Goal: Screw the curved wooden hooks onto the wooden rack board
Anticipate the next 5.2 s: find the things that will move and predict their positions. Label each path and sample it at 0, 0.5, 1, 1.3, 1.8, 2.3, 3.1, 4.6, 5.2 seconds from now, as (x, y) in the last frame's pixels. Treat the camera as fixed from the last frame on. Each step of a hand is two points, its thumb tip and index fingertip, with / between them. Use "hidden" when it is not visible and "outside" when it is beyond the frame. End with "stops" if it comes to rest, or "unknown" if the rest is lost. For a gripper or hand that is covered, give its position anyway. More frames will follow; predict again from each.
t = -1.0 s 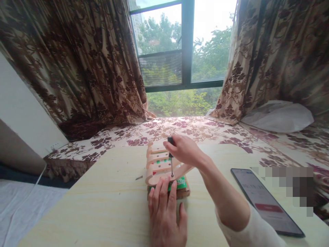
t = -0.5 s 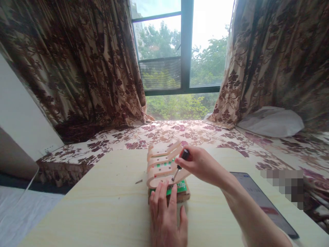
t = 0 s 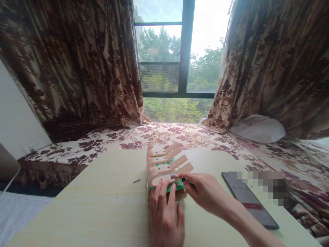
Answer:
black-handled screwdriver: (184, 180) (186, 181) (186, 182) (185, 165) (179, 145) (176, 151) (175, 161) stops
left hand: (173, 202)/(175, 185) (173, 201)/(176, 186) (173, 201)/(175, 185) (170, 202)/(172, 185) (170, 202)/(173, 186) (178, 199)/(179, 185) (180, 198)/(179, 184) (175, 201)/(178, 184) (176, 201)/(178, 185)
right hand: (186, 182)/(178, 181) (186, 184)/(177, 180) (186, 186)/(177, 182) (189, 169)/(182, 163) (172, 152)/(174, 151) (171, 154)/(179, 157) (171, 156)/(176, 154) (169, 151)/(178, 155) (170, 153)/(177, 156)

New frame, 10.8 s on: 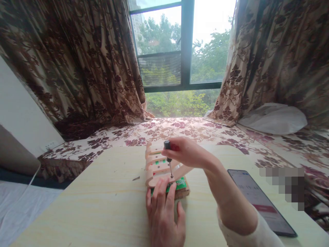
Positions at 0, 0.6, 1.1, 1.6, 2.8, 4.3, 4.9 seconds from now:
right hand: (163, 152)/(174, 156) (164, 150)/(174, 153) (165, 152)/(173, 154) (164, 151)/(174, 154) (165, 147)/(176, 152) (166, 149)/(165, 143) (165, 148)/(161, 143)

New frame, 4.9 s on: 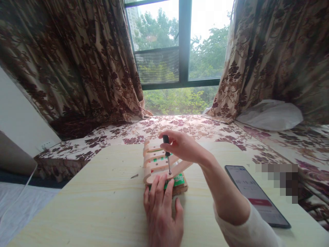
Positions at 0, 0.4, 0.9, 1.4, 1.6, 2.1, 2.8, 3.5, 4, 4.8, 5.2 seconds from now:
right hand: (162, 146)/(158, 140) (163, 140)/(165, 144) (159, 141)/(166, 148) (159, 141)/(170, 147) (158, 142)/(167, 146) (155, 148)/(155, 151) (158, 143)/(162, 147) (159, 140)/(164, 145) (158, 142)/(161, 145) (157, 147)/(163, 150) (161, 146)/(160, 145)

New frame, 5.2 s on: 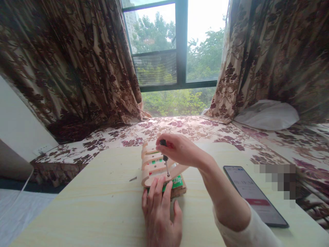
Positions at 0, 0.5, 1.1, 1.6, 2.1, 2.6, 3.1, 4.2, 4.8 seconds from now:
right hand: (159, 148)/(158, 148) (155, 146)/(159, 152) (152, 150)/(158, 152) (156, 141)/(166, 150) (159, 143)/(161, 146) (158, 143)/(160, 149) (157, 147)/(162, 152) (157, 147)/(168, 149) (157, 146)/(167, 149)

